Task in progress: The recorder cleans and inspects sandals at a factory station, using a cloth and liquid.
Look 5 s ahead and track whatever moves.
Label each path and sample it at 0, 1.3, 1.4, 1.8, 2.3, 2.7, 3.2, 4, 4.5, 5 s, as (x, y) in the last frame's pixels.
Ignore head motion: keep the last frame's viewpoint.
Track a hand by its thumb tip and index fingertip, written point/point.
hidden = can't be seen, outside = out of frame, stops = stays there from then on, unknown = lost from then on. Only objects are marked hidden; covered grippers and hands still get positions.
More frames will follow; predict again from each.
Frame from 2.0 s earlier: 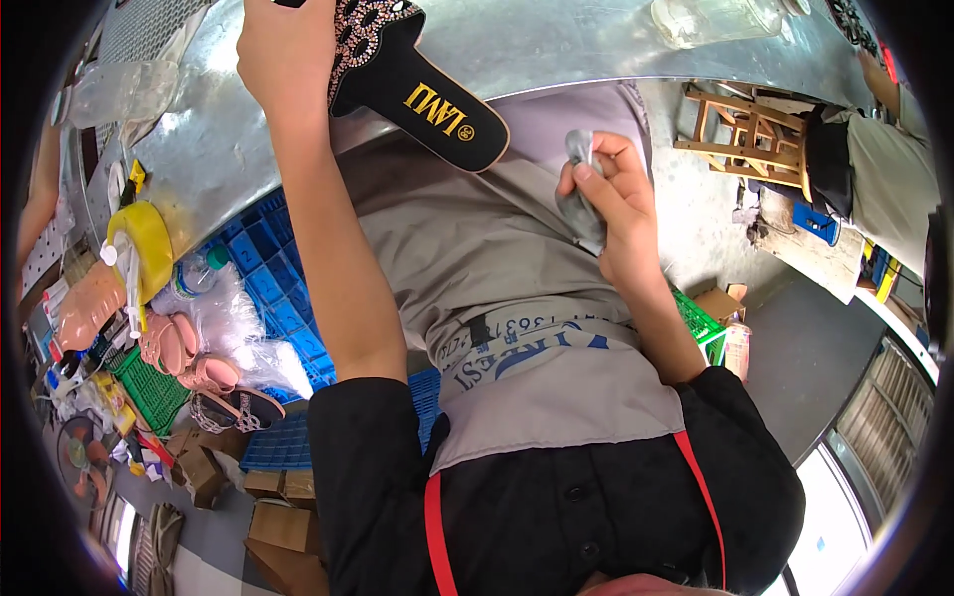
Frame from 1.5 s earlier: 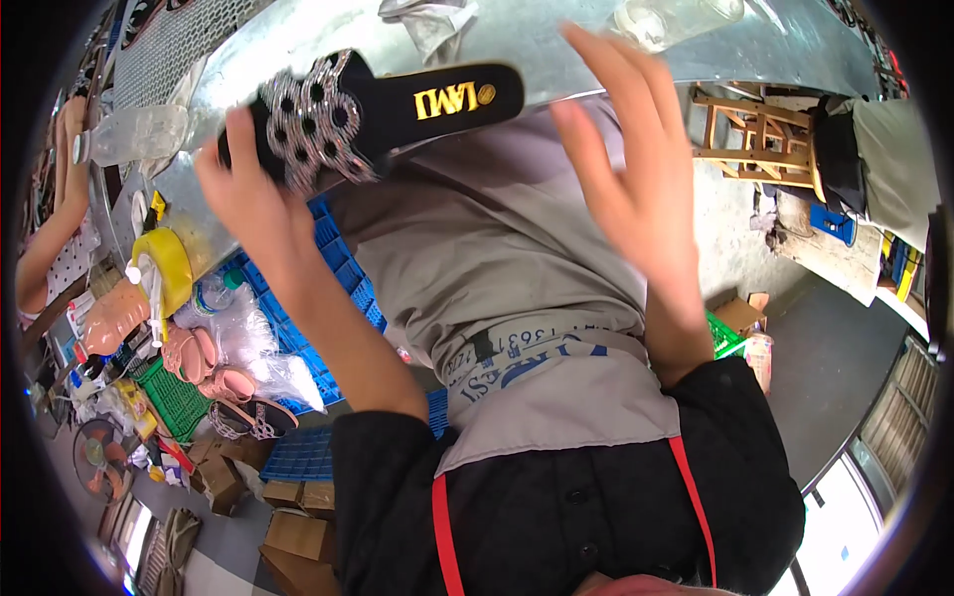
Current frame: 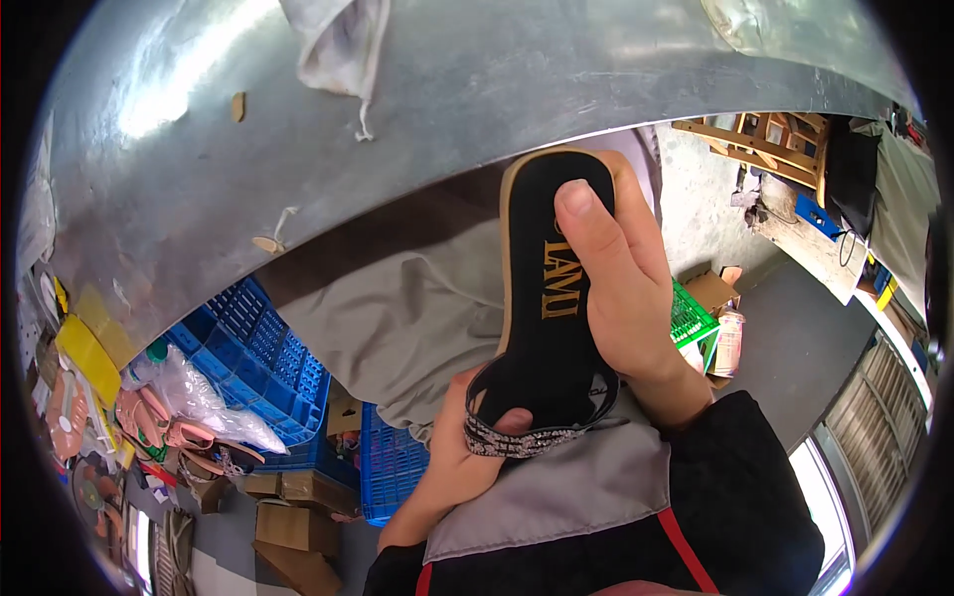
black rhinestone sandal with tan sole: (549, 305) (452, 284) (431, 298) (417, 359) (471, 399) (412, 248) (482, 270) (591, 253) (596, 348) (568, 403)
left hand: (524, 414)/(496, 366) (345, 344)/(331, 286) (290, 334)/(269, 282) (301, 340)/(273, 249) (501, 541)/(454, 592) (422, 267)/(336, 273) (511, 267)/(472, 171) (580, 221)/(607, 105) (614, 287)/(676, 212) (586, 355)/(649, 344)
right hand: (570, 178)/(546, 173) (596, 218)/(569, 173) (591, 261)/(590, 217) (516, 403)/(536, 355) (517, 291)/(522, 249) (490, 265)/(480, 185) (574, 321)/(562, 315) (679, 279)/(684, 280) (710, 388)/(705, 392) (750, 366)/(766, 402)

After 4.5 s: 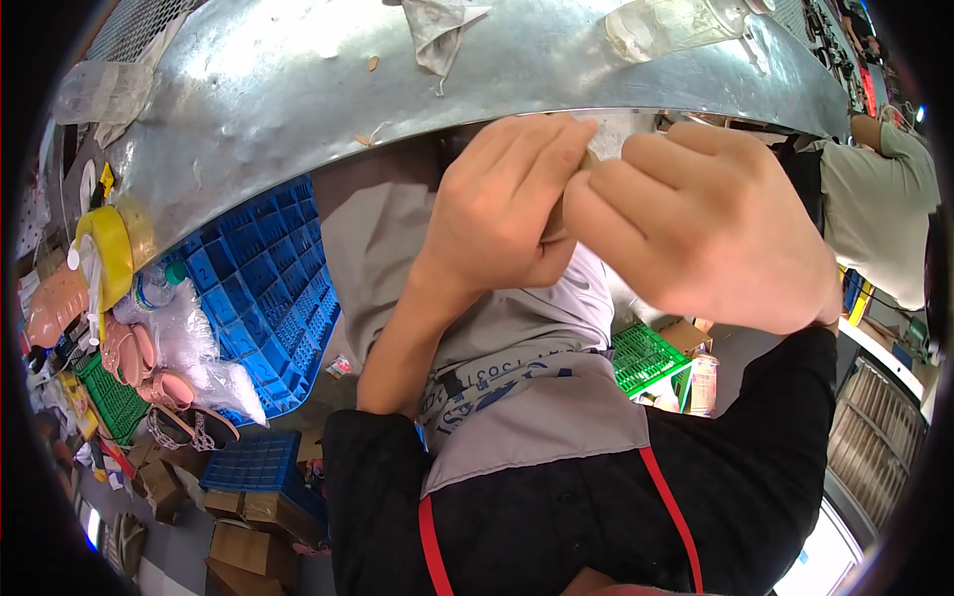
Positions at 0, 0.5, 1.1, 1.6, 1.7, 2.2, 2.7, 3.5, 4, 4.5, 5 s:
black rhinestone sandal with tan sole: (563, 209) (550, 252) (507, 236) (529, 327) (522, 324) (482, 228) (518, 240) (548, 320) (513, 215) (499, 170) (492, 180)
left hand: (573, 194)/(593, 125) (559, 228)/(588, 179) (515, 210)/(533, 148) (540, 307)/(561, 260) (532, 307)/(546, 221) (493, 222)/(476, 150) (519, 252)/(514, 168) (574, 317)/(606, 244) (515, 203)/(537, 155) (503, 180)/(501, 106) (424, 135)/(397, 62)
right hand: (644, 233)/(628, 199) (660, 202)/(666, 194) (679, 226)/(678, 225) (609, 229)/(608, 231) (596, 233)/(594, 229) (562, 203)/(544, 201) (544, 196)/(522, 176) (637, 296)/(647, 292) (644, 239)/(684, 224) (525, 3)/outside outside

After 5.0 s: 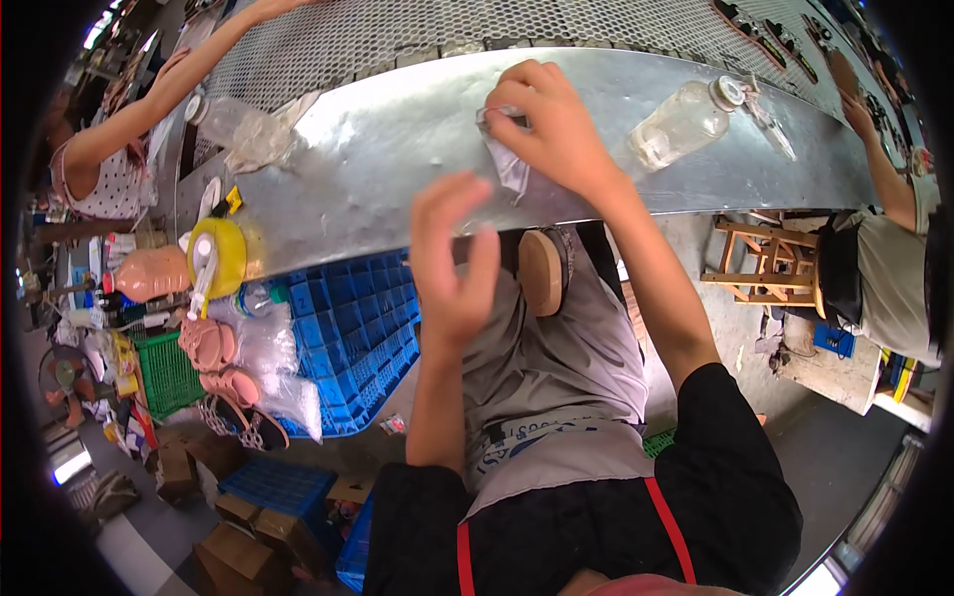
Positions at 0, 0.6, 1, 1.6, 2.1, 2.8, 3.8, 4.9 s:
black rhinestone sandal with tan sole: (544, 271) (544, 271) (544, 271) (544, 271) (544, 271) (544, 271) (544, 271) (568, 261)
gray cleaning cloth: (505, 152) (553, 148) (568, 147) (759, 170) (743, 180) (680, 224) (697, 238) (615, 271)
clear plastic bottle with white cap: (683, 122) (683, 122) (683, 122) (683, 122) (676, 151) (663, 160) (599, 113) (591, 143)
left hand: (501, 234)/(487, 182) (526, 122)/(519, 107) (526, 71)/(520, 55) (674, 140)/(656, 79) (683, 196)/(673, 134) (636, 181)/(645, 130) (606, 155)/(585, 80) (592, 278)/(576, 206)
right hand: (496, 115)/(497, 107) (538, 75)/(544, 114) (593, 74)/(566, 91) (787, 129)/(777, 115) (756, 159)/(756, 139) (702, 191)/(693, 173) (705, 220)/(701, 199) (597, 316)/(577, 280)

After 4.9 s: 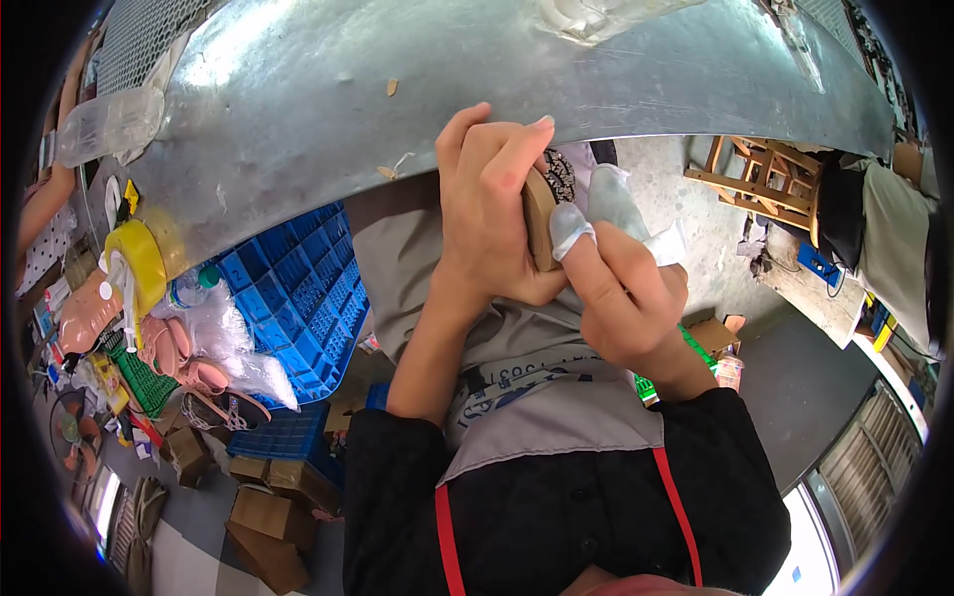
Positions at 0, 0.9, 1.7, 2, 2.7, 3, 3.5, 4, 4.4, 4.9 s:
black rhinestone sandal with tan sole: (546, 206) (552, 203) (545, 192) (546, 197) (538, 191) (546, 201) (542, 186) (550, 202) (557, 207) (555, 189)
gray cleaning cloth: (611, 212) (631, 208) (607, 209) (609, 219) (601, 210) (624, 211) (617, 189) (611, 189) (612, 203) (603, 164)
left hand: (578, 220)/(557, 128) (581, 217)/(552, 134) (583, 217)/(552, 136) (585, 220)/(553, 142) (574, 214)/(547, 143) (571, 212)/(552, 145) (572, 215)/(549, 144) (572, 219)/(553, 145) (574, 221)/(558, 147) (576, 216)/(561, 144)
right hand: (584, 271)/(559, 235) (613, 281)/(590, 236) (608, 273)/(569, 223) (581, 277)/(564, 233) (576, 287)/(558, 234) (607, 282)/(583, 231) (595, 259)/(575, 218) (601, 261)/(583, 222) (611, 255)/(590, 225) (599, 241)/(570, 211)

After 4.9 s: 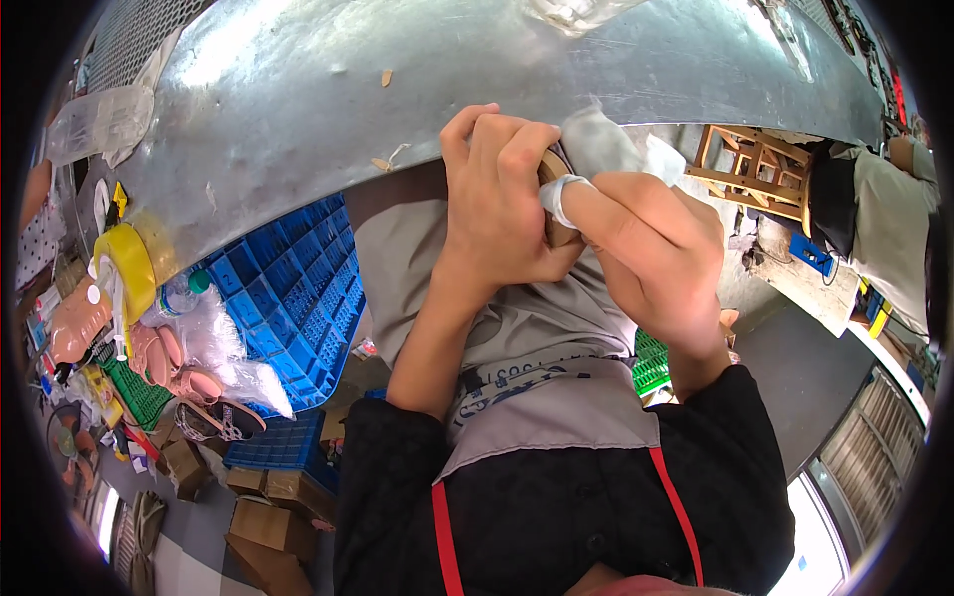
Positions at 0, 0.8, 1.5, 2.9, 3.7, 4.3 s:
black rhinestone sandal with tan sole: (555, 182) (538, 189) (533, 182) (467, 294) (333, 15) outside
gray cleaning cloth: (607, 152) (593, 185) (605, 220) outside stops
left hand: (575, 210)/(561, 135) (570, 206)/(556, 136) (569, 207)/(557, 140) (502, 375)/(437, 289) (321, 123)/(289, 83) (377, 124)/(351, 81)
right hand: (600, 232)/(573, 200) (575, 252)/(557, 197) (597, 279)/(568, 226) (663, 119)/(671, 72) (468, 49)/(438, 48) outside

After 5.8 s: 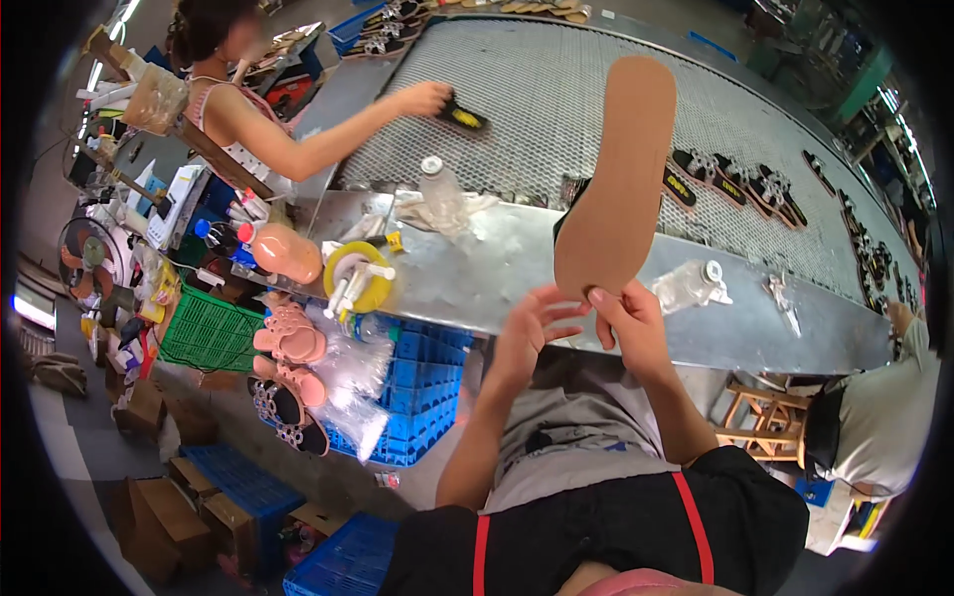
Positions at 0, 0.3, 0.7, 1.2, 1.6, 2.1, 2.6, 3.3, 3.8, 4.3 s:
black rhinestone sandal with tan sole: (619, 182) (546, 274) (549, 392) (546, 395) (538, 402) (549, 395) (559, 392) (560, 393) (566, 382) (563, 386)
left hand: (550, 308)/(569, 294) (465, 312)/(541, 294) (491, 461)/(518, 392) (465, 413)/(493, 398) (415, 374)/(467, 361) (427, 362)/(477, 361) (465, 337)/(496, 354) (463, 331)/(505, 362) (538, 363)/(491, 308) (535, 370)/(503, 320)
right hand: (593, 283)/(585, 290) (606, 341)/(595, 324) (617, 364)/(621, 328) (614, 374)/(621, 340) (622, 398)/(629, 372) (627, 399)/(631, 372) (632, 376)/(608, 378) (631, 382)/(617, 385) (640, 374)/(623, 371) (638, 378)/(621, 376)

